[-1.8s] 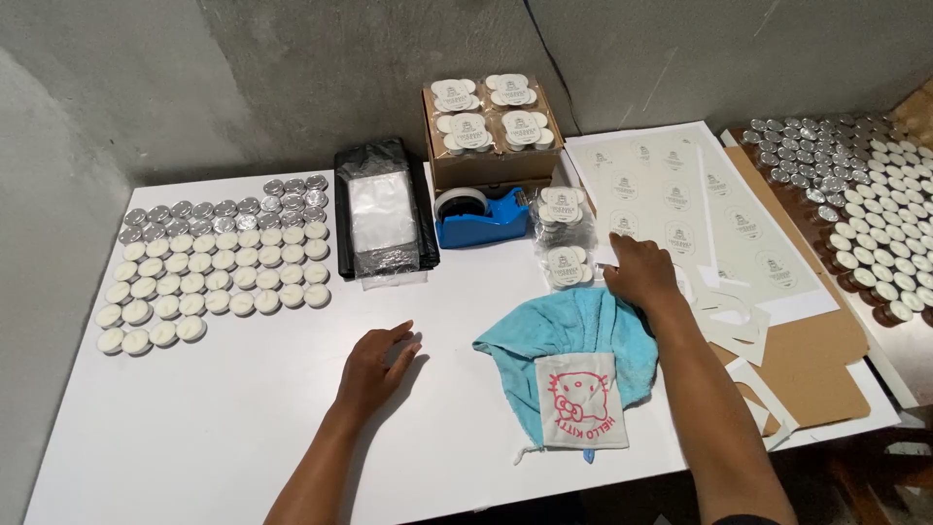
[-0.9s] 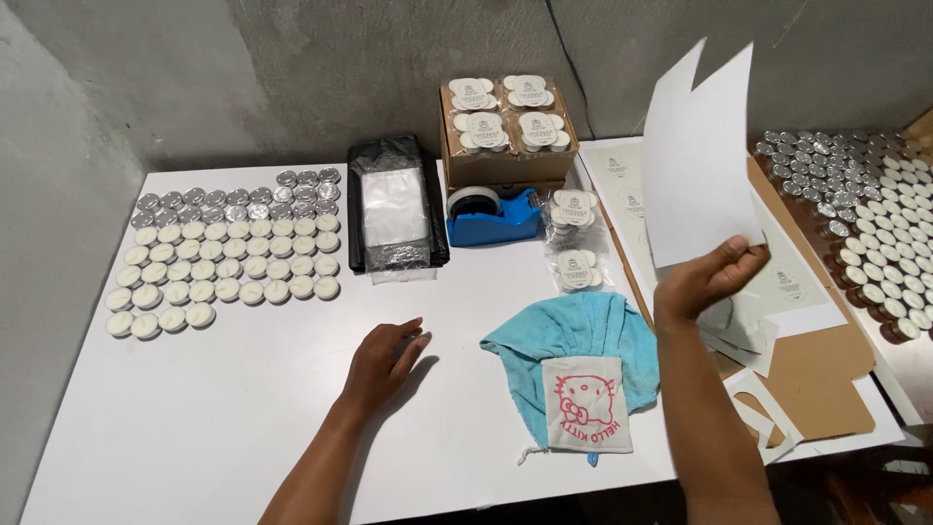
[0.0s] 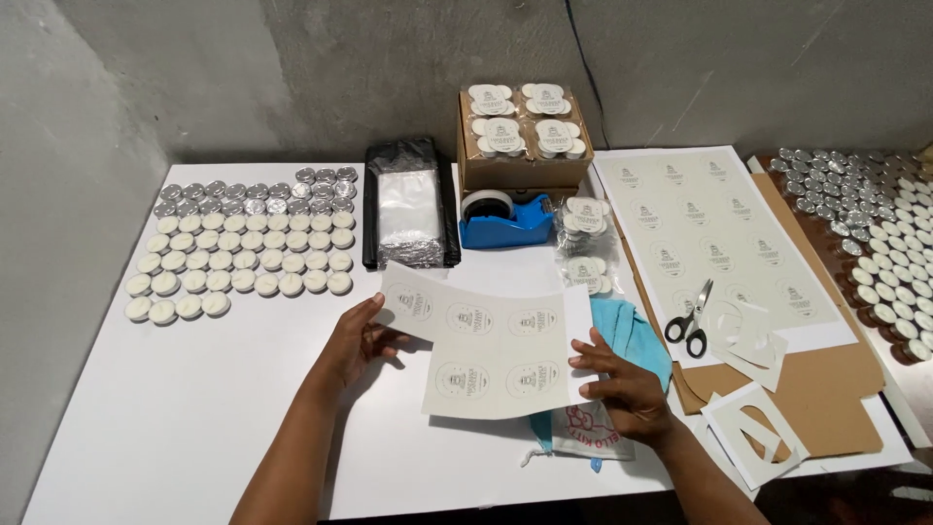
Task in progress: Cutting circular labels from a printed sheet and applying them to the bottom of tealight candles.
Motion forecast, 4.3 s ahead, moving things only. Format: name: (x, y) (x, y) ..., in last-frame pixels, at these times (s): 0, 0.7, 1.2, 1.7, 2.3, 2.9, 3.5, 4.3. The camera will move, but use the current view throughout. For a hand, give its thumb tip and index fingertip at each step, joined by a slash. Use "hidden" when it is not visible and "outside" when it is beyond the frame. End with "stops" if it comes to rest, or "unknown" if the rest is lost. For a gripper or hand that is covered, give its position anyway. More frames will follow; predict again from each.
partly cut printed label sheet: (503, 350) (499, 345) (506, 329) (507, 324) (512, 326) (530, 325) (526, 322) (540, 324)
black-handled scissors: (691, 324) (696, 314) (667, 310) (469, 382) (469, 376) (469, 370) (464, 373) (467, 362)
left hand: (383, 296)/(402, 303) (393, 332)/(391, 319) (398, 332)/(401, 313) (403, 329)/(396, 306) (410, 336)/(404, 298) (422, 343)/(415, 300) (418, 343)/(409, 297) (425, 351)/(417, 302)
right hand: (590, 397)/(582, 394) (678, 333)/(693, 336) (657, 339)/(664, 319) (474, 406)/(469, 393) (477, 384)/(465, 396) (471, 386)/(462, 374) (465, 392)/(463, 372) (466, 378)/(464, 358)

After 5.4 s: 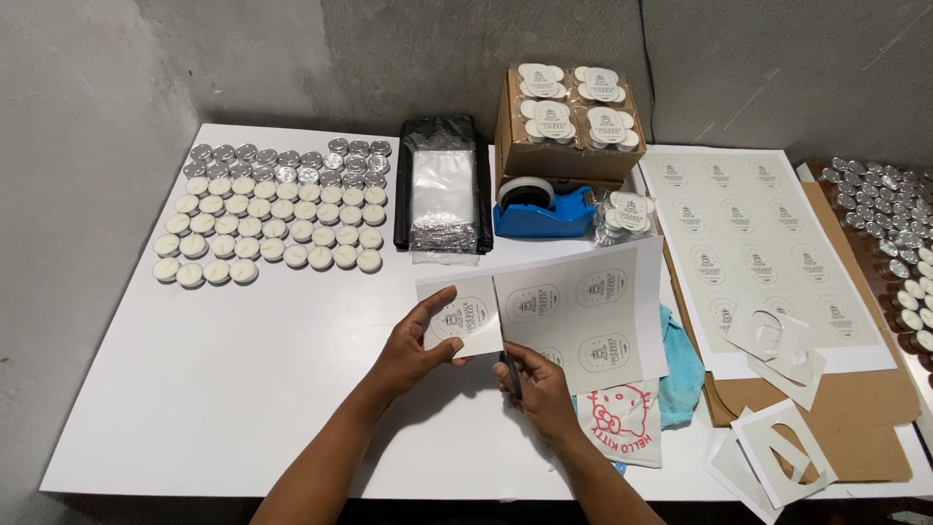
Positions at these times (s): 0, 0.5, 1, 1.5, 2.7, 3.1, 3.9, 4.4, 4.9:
partly cut printed label sheet: (573, 321) (571, 326) (570, 327) (570, 328) (567, 336) (567, 336) (576, 336) (739, 258) (767, 271)
black-handled scissors: (506, 350) (508, 349) (509, 346) (508, 346) (657, 302) (647, 309) (651, 291) (879, 311) (854, 341)
single printed candle label: hidden hidden (463, 318) (463, 319) (442, 309) (438, 322) (436, 315) (434, 298) (462, 308)
left hand: (461, 345)/(456, 294) (463, 348)/(459, 297) (464, 348)/(461, 297) (465, 348)/(460, 298) (430, 331)/(402, 278) (421, 311)/(408, 288) (416, 300)/(415, 288) (419, 316)/(413, 274) (448, 331)/(443, 286)
right hand: (497, 367)/(495, 343) (497, 363)/(494, 342) (498, 360)/(493, 339) (497, 362)/(494, 338) (640, 319)/(667, 304) (632, 334)/(651, 310) (633, 315)/(653, 288) (829, 296)/(880, 302) (834, 355)/(861, 347)

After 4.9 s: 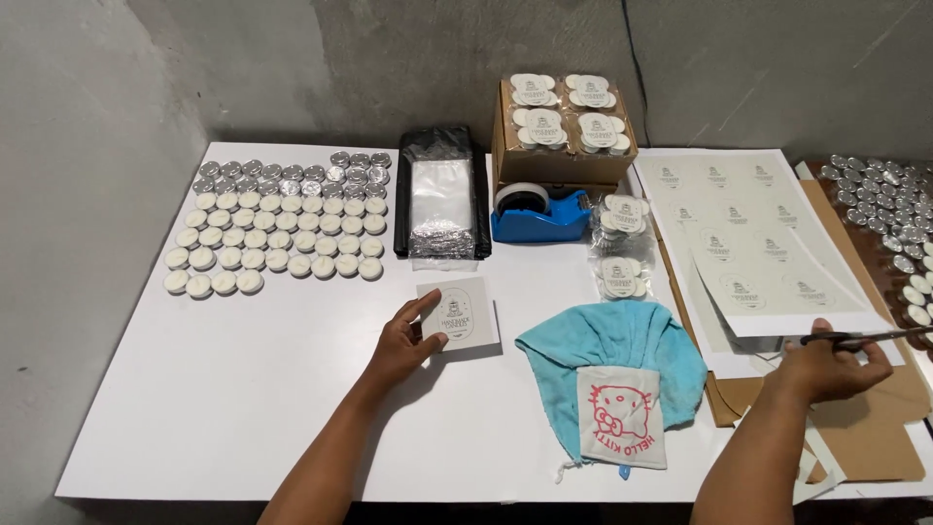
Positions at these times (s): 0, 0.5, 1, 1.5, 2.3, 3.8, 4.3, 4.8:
partly cut printed label sheet: (761, 270) (739, 272) stops
black-handled scissors: (853, 338) (614, 353) (494, 391) (495, 380) (493, 382) (497, 377) (496, 377) (504, 373)
single printed candle label: (458, 314) (441, 310) (447, 303) (463, 312) (462, 313) (468, 318) (467, 319) (478, 331)
left hand: (444, 337)/(439, 293) (443, 325)/(433, 287) (451, 326)/(437, 285) (468, 339)/(453, 294) (468, 339)/(453, 291) (472, 347)/(461, 299) (473, 349)/(462, 298) (483, 362)/(474, 310)
right hand: (833, 352)/(859, 344) (603, 372)/(596, 341) (483, 408)/(479, 389) (483, 399)/(479, 375) (480, 402)/(480, 374) (486, 396)/(485, 370) (481, 397)/(483, 368) (492, 391)/(528, 369)

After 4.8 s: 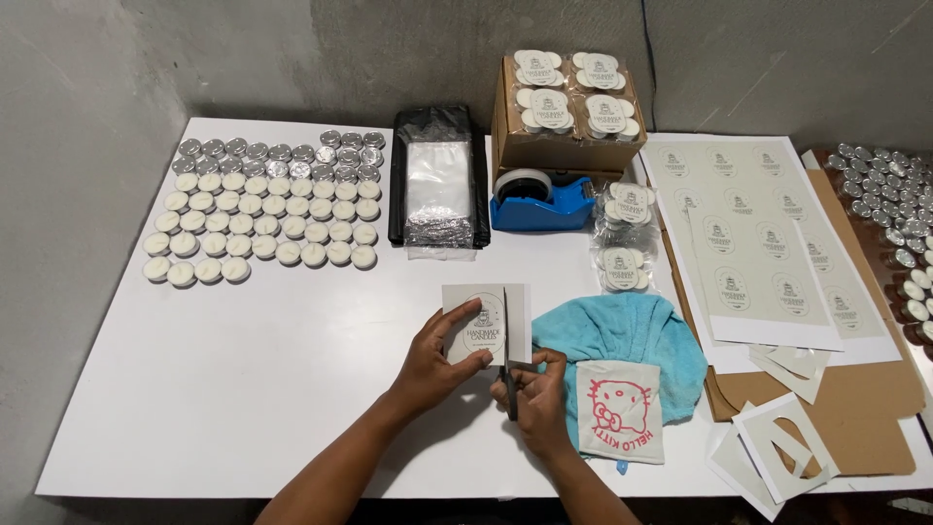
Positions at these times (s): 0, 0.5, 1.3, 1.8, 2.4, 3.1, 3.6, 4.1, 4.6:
left hand: (487, 358)/(478, 304) (488, 360)/(480, 306) (487, 360)/(478, 305) (489, 365)/(485, 311) (489, 366)/(485, 312) (483, 370)/(483, 313) (480, 371)/(482, 316) stops
right hand: (496, 387)/(532, 363) (492, 392)/(522, 341) (491, 391)/(505, 347) (498, 385)/(509, 339) (502, 386)/(509, 338) (504, 388)/(509, 340) (506, 386)/(510, 342) (515, 392)/(514, 347) (518, 393)/(518, 349)

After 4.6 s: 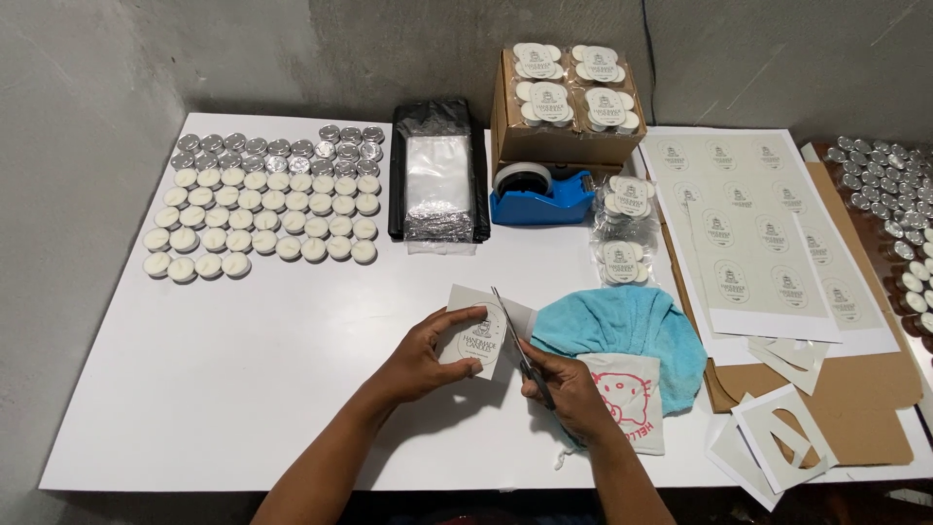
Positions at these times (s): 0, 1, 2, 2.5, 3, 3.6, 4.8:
single printed candle label: (481, 332) (476, 316) (478, 325) (477, 327) (473, 328) (468, 314) (474, 323)
left hand: (478, 368)/(484, 312) (470, 336)/(444, 269) (477, 339)/(475, 297) (473, 344)/(476, 300) (470, 344)/(477, 301) (476, 331)/(444, 292) (478, 341)/(468, 299)

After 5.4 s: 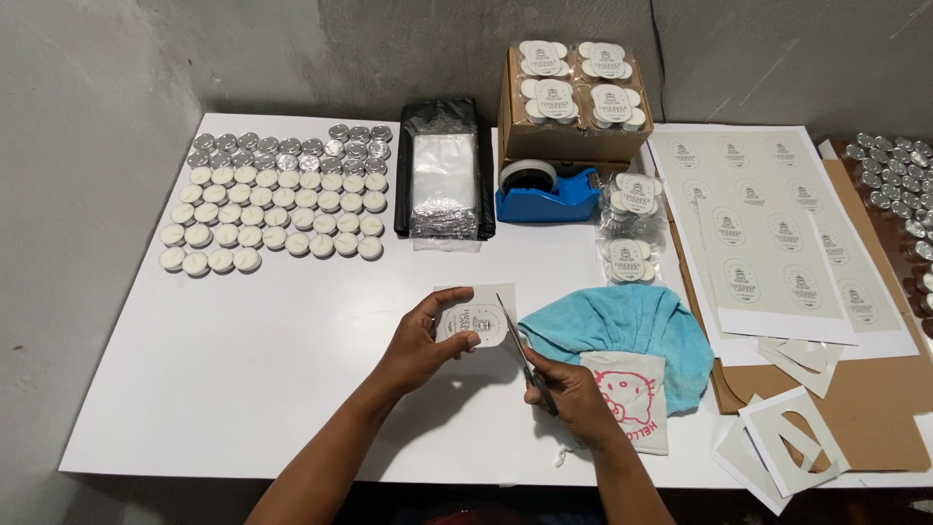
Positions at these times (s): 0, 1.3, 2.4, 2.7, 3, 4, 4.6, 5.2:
left hand: (477, 339)/(472, 296) (479, 331)/(449, 298) (489, 329)/(447, 277) (488, 330)/(446, 272) (491, 334)/(451, 271) (484, 328)/(480, 298) stops

